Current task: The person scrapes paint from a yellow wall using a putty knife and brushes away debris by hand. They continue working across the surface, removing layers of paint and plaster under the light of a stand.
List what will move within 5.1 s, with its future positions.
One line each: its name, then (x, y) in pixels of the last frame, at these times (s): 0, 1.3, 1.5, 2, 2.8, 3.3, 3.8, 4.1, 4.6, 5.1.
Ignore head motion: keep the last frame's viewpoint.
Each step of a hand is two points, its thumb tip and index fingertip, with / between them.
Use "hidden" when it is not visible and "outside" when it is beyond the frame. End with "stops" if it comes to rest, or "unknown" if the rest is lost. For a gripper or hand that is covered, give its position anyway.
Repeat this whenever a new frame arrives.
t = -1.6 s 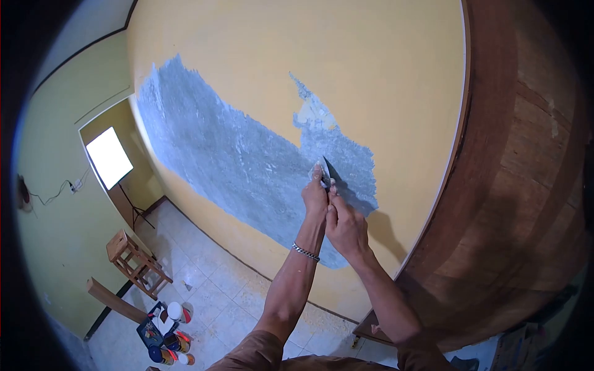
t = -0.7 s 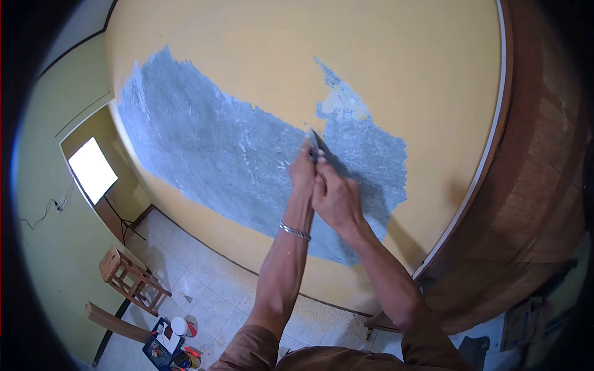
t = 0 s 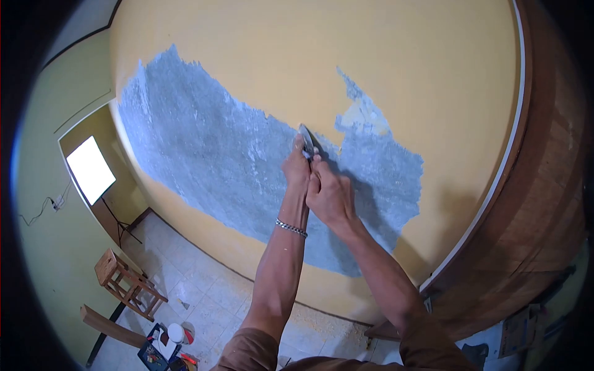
metal putty knife with wooden handle: (309, 149) (336, 169) (347, 183) (302, 148) (264, 131) (269, 128) (300, 145) (318, 164) (286, 137) (276, 136)
left hand: (300, 136)/(312, 150) (330, 156)/(340, 167) (331, 160)/(340, 172) (294, 136)/(305, 147) (263, 124)/(272, 131) (264, 117)/(276, 127) (294, 137)/(306, 149) (306, 146)/(317, 157) (280, 128)/(288, 137) (272, 126)/(278, 134)
right hand: (318, 175)/(317, 165) (348, 200)/(349, 193) (349, 205)/(350, 198) (310, 171)/(309, 165) (266, 149)/(270, 146) (274, 149)/(276, 138) (306, 173)/(308, 162) (316, 185)/(317, 173) (282, 162)/(289, 150) (270, 159)/(281, 145)

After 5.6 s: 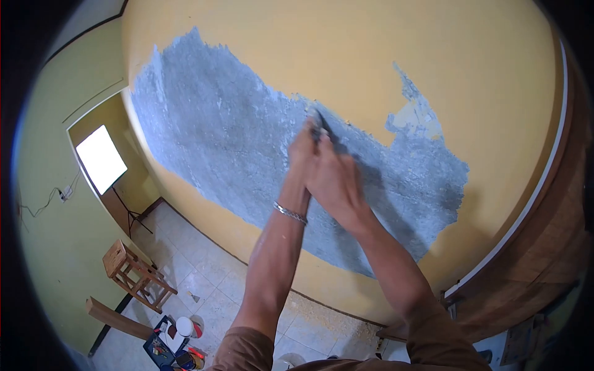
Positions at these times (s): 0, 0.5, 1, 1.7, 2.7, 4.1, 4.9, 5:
metal putty knife with wooden handle: (316, 128) (313, 118) (325, 143) (386, 165) (391, 169) (321, 91) (365, 124) (342, 112)
left hand: (307, 118)/(316, 133) (308, 108)/(319, 122) (314, 129)/(326, 140) (368, 147)/(378, 160) (374, 151)/(384, 165) (318, 96)/(329, 108) (355, 124)/(361, 130) (345, 126)/(349, 132)
right hand: (312, 159)/(325, 140) (319, 148)/(322, 134) (331, 171)/(335, 155) (396, 193)/(396, 176) (403, 197)/(402, 184) (329, 123)/(332, 116) (354, 166)/(363, 150) (321, 155)/(332, 141)

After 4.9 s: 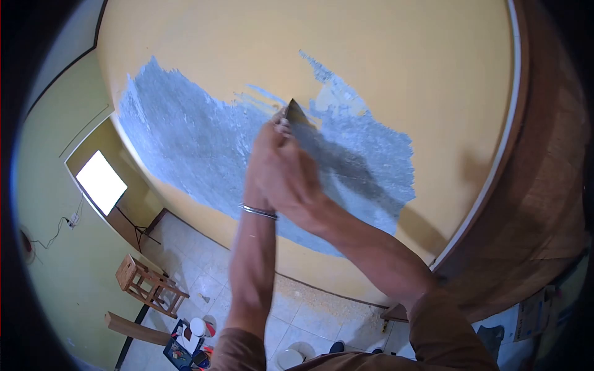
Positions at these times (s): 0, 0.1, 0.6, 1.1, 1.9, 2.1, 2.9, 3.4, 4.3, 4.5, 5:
metal putty knife with wooden handle: (285, 117) (262, 110) (338, 177) (318, 140) (326, 159) (324, 155) (282, 126) (286, 127) (415, 207) (420, 205) (319, 99)
left hand: (282, 117)/(292, 121) (272, 121)/(279, 126) (316, 151)/(333, 159) (307, 130)/(321, 136) (315, 139)/(327, 148) (316, 141)/(328, 150) (279, 117)/(295, 127) (270, 111)/(282, 117) (373, 202)/(377, 179) (364, 170)/(376, 152) (270, 167)/(259, 154)
right hand: (269, 158)/(279, 142) (244, 154)/(254, 140) (352, 204)/(350, 190) (329, 168)/(329, 149) (328, 182)/(326, 173) (330, 185)/(328, 175) (290, 158)/(291, 149) (272, 150)/(277, 137) (422, 229)/(424, 218) (427, 229)/(428, 215) (336, 118)/(333, 111)

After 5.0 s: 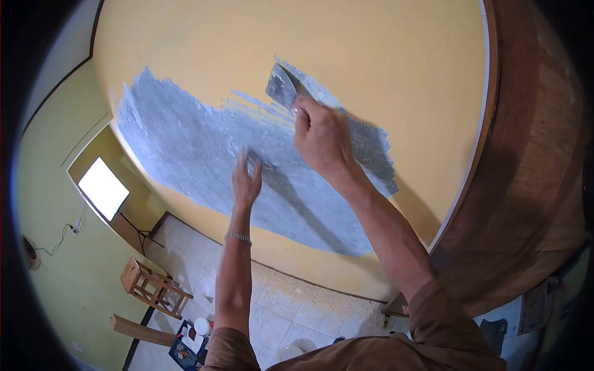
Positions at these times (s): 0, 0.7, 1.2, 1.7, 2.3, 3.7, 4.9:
metal putty knife with wooden handle: (291, 100) (251, 144) (279, 248) (299, 239) (341, 228) (288, 277) (335, 190)
left hand: (258, 166)/(248, 154) (270, 359)/(268, 355) (288, 313)/(290, 310) (286, 370)/(289, 369) (284, 364)/(287, 364) (268, 323)/(270, 325) (330, 188)/(330, 162)
right hand: (307, 117)/(304, 110) (261, 159)/(261, 156) (290, 259)/(294, 248) (307, 238)/(303, 245) (344, 242)/(342, 228) (290, 280)/(295, 275) (339, 207)/(341, 191)

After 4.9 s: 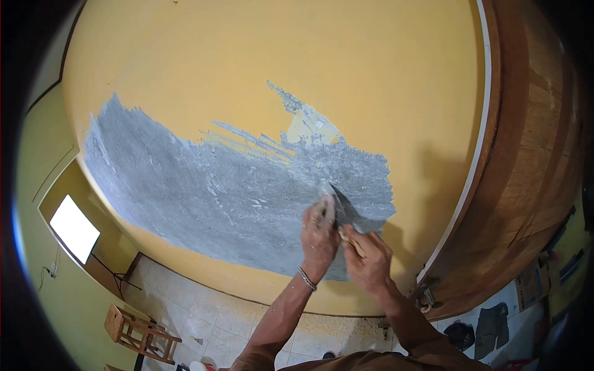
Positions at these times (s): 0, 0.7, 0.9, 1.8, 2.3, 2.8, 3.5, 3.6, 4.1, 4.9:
metal putty knife with wooden handle: (340, 223) (357, 194) (356, 193) (356, 189) (337, 157) (324, 151) (293, 120) (306, 137) (349, 172) (328, 141)
left hand: (330, 220)/(330, 195) (348, 189)/(344, 156) (349, 187)/(343, 152) (345, 181)/(341, 144) (333, 158)/(324, 118) (318, 149)/(305, 109) (290, 123)/(276, 84) (294, 128)/(282, 91) (333, 166)/(328, 129) (320, 143)/(311, 101)
right hand: (348, 240)/(348, 224) (365, 217)/(368, 198) (365, 215)/(367, 195) (366, 206)/(366, 187) (355, 181)/(354, 161) (341, 169)/(338, 152) (310, 134)/(306, 120) (315, 141)/(311, 128) (359, 186)/(356, 170) (344, 159)/(342, 142)

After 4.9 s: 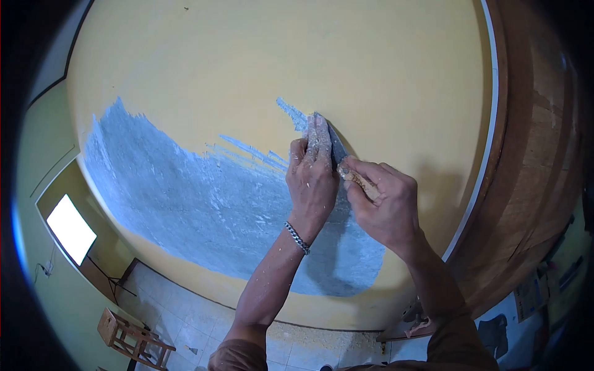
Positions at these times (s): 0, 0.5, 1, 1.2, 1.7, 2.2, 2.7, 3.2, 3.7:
metal putty knife with wooden handle: (339, 162) (322, 148) (322, 169) (366, 198) (352, 182) (341, 207) (393, 271) (394, 275) (394, 264)
left hand: (329, 163)/(323, 121) (314, 153)/(308, 112) (313, 163)/(304, 125) (343, 188)/(346, 152) (330, 168)/(332, 130) (328, 203)/(329, 171) (375, 262)/(387, 237) (278, 105)/(258, 77) (245, 245)/(237, 242)
right hand: (356, 181)/(354, 164) (339, 170)/(337, 153) (339, 183)/(336, 171) (373, 216)/(374, 198) (362, 195)/(360, 177) (355, 232)/(353, 212) (395, 291)/(400, 277) (399, 296)/(404, 282) (402, 286)/(406, 269)

